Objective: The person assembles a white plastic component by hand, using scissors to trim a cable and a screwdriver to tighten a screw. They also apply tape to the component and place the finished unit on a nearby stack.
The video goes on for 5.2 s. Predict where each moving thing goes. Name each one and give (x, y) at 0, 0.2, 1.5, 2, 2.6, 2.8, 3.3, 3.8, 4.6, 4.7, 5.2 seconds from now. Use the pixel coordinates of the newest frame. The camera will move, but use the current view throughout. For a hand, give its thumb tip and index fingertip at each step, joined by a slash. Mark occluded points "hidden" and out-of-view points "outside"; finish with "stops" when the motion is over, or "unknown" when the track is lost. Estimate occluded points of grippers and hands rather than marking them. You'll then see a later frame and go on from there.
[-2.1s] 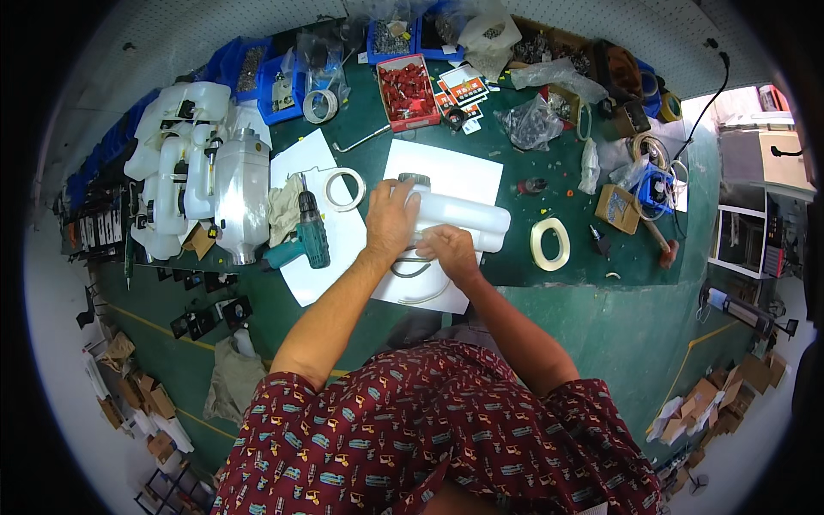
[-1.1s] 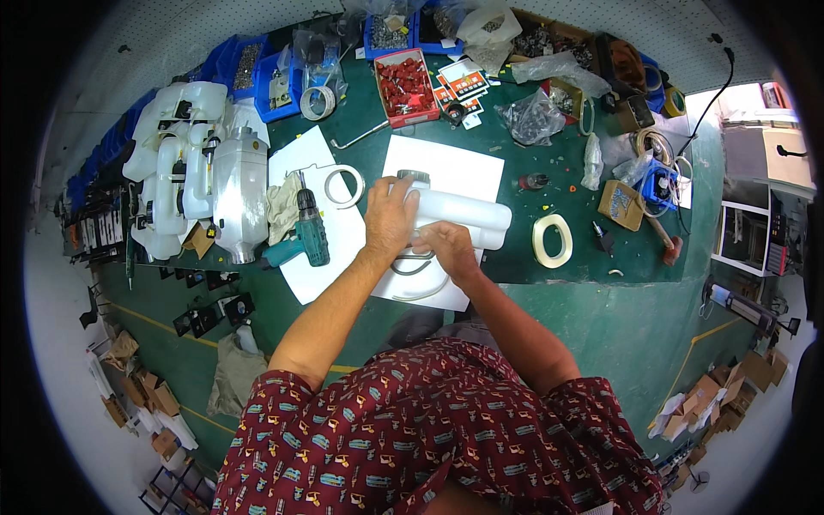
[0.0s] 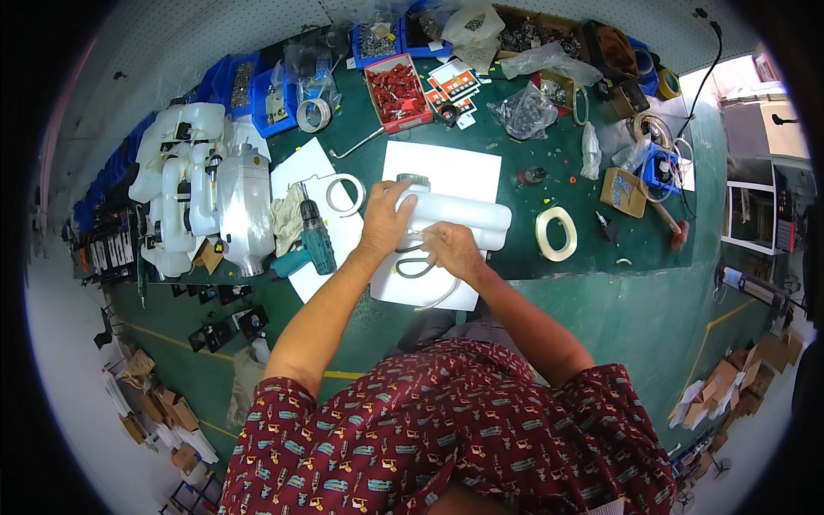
translucent tube: (445, 295) (443, 293) (442, 299) (441, 296) (437, 295) (433, 296) (438, 285) (435, 273) (444, 275) (453, 266) (450, 258)
left hand: (412, 200)/(407, 181) (413, 201)/(408, 183) (411, 201)/(407, 184) (412, 200)/(407, 183) (412, 204)/(408, 185) (411, 206)/(407, 189) (409, 197)/(404, 179) (391, 200)/(379, 179) (414, 264)/(414, 256) (413, 266)/(413, 253) (417, 248)/(436, 257)
right hand: (427, 236)/(424, 240) (425, 238)/(423, 244) (419, 237)/(416, 244) (426, 238)/(427, 242) (423, 238)/(425, 245) (420, 241)/(422, 247) (428, 242)/(426, 232) (463, 259)/(458, 241) (448, 269)/(447, 258) (454, 266)/(452, 261) (520, 188)/(540, 170)

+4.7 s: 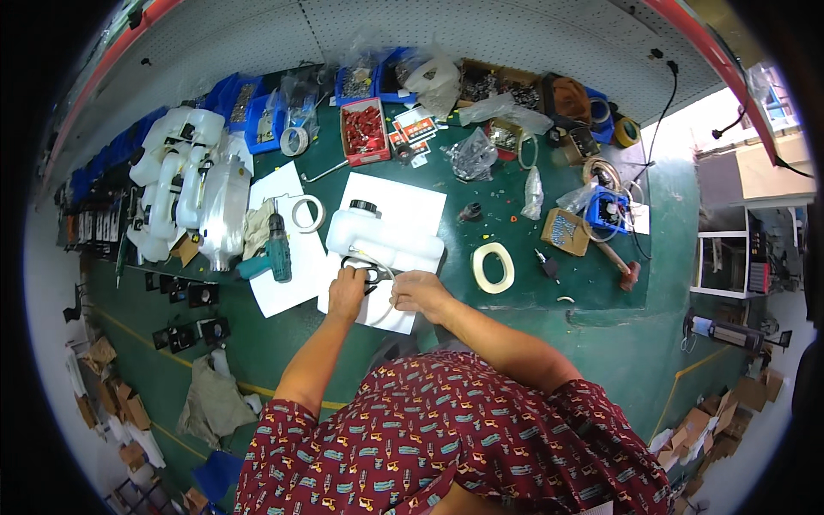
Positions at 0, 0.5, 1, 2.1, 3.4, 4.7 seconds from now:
black rubber mount: (404, 152) (404, 152) (404, 152) hidden (433, 279) (460, 242)
small clear plastic bag: (532, 194) (532, 194) (532, 194) (532, 194) (541, 184) (543, 131)
left hand: (361, 287)/(362, 275) (363, 268)/(380, 279) (379, 282)/(383, 292) (329, 310)/(334, 314) (443, 257)/(447, 254) (457, 242)/(464, 230)
right hand: (392, 286)/(393, 282) (465, 224)/(488, 210) (516, 237)/(521, 228) (404, 163)/(397, 153) (553, 175)/(554, 176) (495, 240)/(502, 219)

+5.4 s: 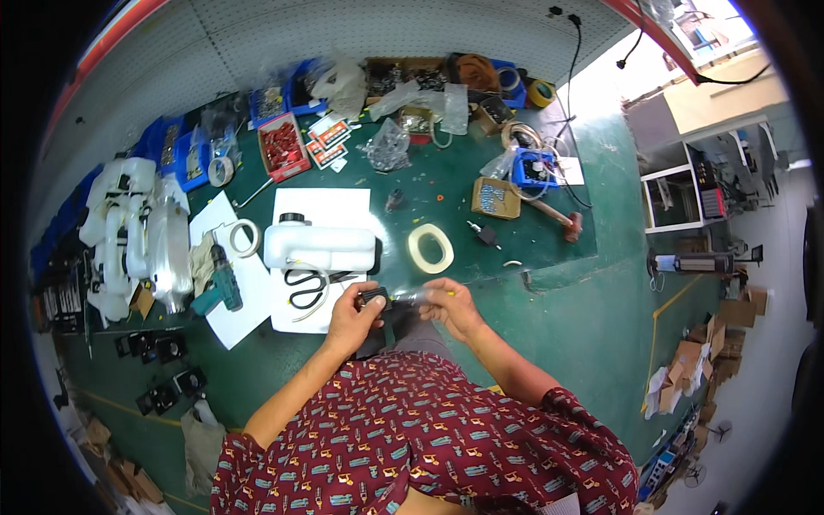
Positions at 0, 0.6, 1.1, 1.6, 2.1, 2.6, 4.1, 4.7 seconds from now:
translucent tube: (324, 287) (324, 287) (311, 276) (322, 281) (330, 275) (329, 272) (331, 304) (322, 305)
black-handled scissors: (317, 282) (317, 282) (317, 282) (317, 282) (317, 282) (317, 282) (328, 305) (325, 308)
silver cylindrical pump: (415, 296) (457, 203) stops
black rubber mount: (373, 300) (430, 223) (436, 198) stops
black pump with nozzle: (484, 234) (481, 236) (444, 248) (338, 268) (338, 259) stops
left hand: (385, 303)/(382, 290) (437, 233)/(422, 217) (323, 282)/(308, 278) (328, 278)/(335, 279) (345, 271)/(343, 269) (357, 273)/(346, 267) (340, 331)/(338, 324) (340, 328)/(342, 321)
right hand: (429, 291)/(426, 285) (472, 241)/(486, 221) (436, 260)/(441, 239) (345, 273)/(339, 253) (350, 264)/(340, 246) (343, 273)/(346, 261) stops

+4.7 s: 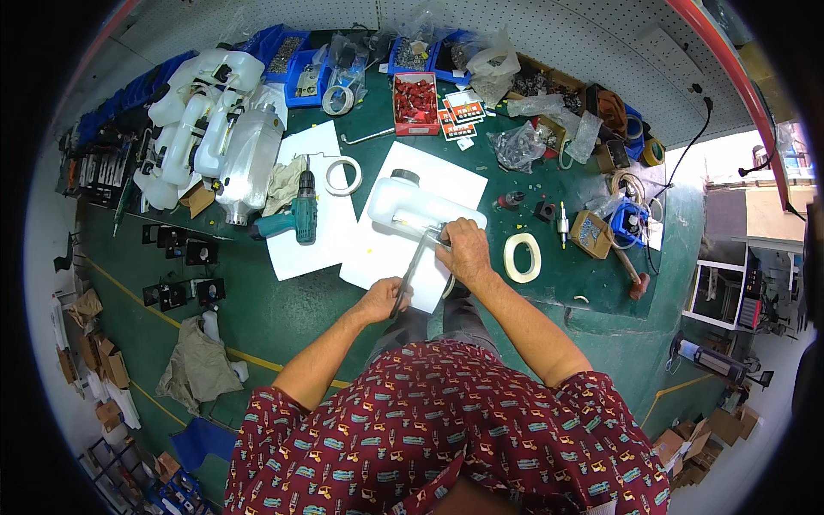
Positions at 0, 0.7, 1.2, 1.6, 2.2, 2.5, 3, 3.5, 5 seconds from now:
translucent tube: (449, 283) (439, 249) (439, 249) (439, 249) (429, 270) (424, 270) (433, 274) (446, 275) (567, 283)
black-handled scissors: (407, 277) (409, 275) (403, 274) (402, 273) (410, 259) (415, 250) (408, 257) (414, 248) (374, 244)
black pump with nozzle: (443, 236) (447, 234) (462, 243) (498, 245) (492, 254) stops
left hand: (410, 300)/(412, 294) (410, 298)/(412, 294) (407, 299)/(409, 295) (403, 299)/(406, 294) (405, 286)/(410, 275) (406, 279)/(411, 269) (400, 275)/(401, 274) (403, 268)/(403, 263) (357, 138)/(349, 126)
right hand: (442, 249)/(447, 239) (443, 243)/(449, 222) (460, 254)/(471, 234) (485, 241)/(494, 231) (430, 237)/(428, 241) (433, 234)/(433, 241) (433, 237)/(432, 242) (434, 236)/(433, 240) (539, 311)/(539, 307)

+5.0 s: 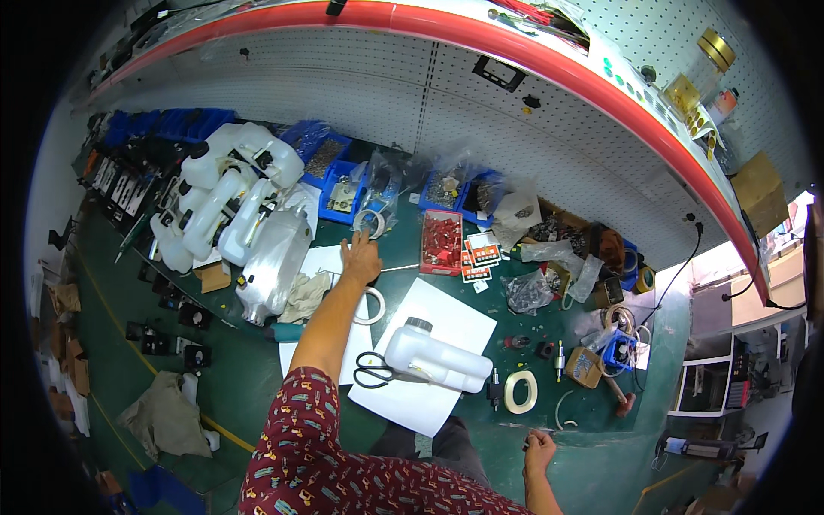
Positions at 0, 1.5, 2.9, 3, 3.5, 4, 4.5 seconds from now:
thin white tape roll: (368, 224) (465, 377) (456, 418) (449, 419) (451, 451) (497, 484) hidden
left hand: (378, 263)/(372, 248) (441, 347)/(454, 352) (440, 410)/(445, 413) (430, 403)/(440, 407) (401, 426)/(402, 419) (451, 449)/(448, 443) (469, 458)/(468, 452)
right hand: (530, 435)/(530, 431) (487, 348)/(471, 341) (479, 405)/(472, 380) (465, 415)/(462, 390) (449, 436)/(447, 436) (494, 475)/(491, 473) outside

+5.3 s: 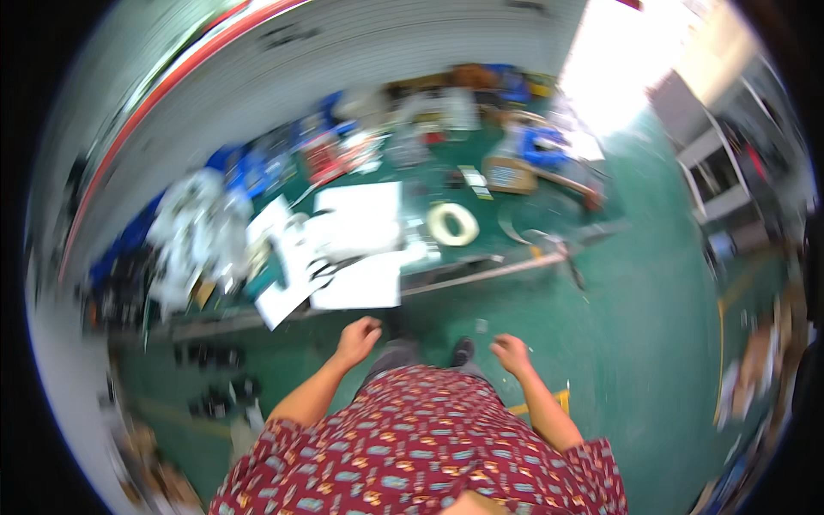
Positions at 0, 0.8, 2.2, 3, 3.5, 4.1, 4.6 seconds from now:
white tape roll: (294, 229) (281, 237) (288, 234) (259, 221) stops
strip of tape: hidden hidden (319, 245) (340, 238) (343, 244) (340, 247) (335, 252)
left hand: (376, 333)/(374, 328) (292, 252)/(290, 247) (305, 249)/(310, 249) (333, 242)/(335, 234) (333, 258)/(330, 248) stops
right hand: (490, 347)/(494, 338) (394, 294)/(397, 287) (326, 237)/(329, 233) (354, 238)/(355, 232) (346, 238)/(349, 239) (346, 235)/(346, 239) (341, 251)/(343, 256)

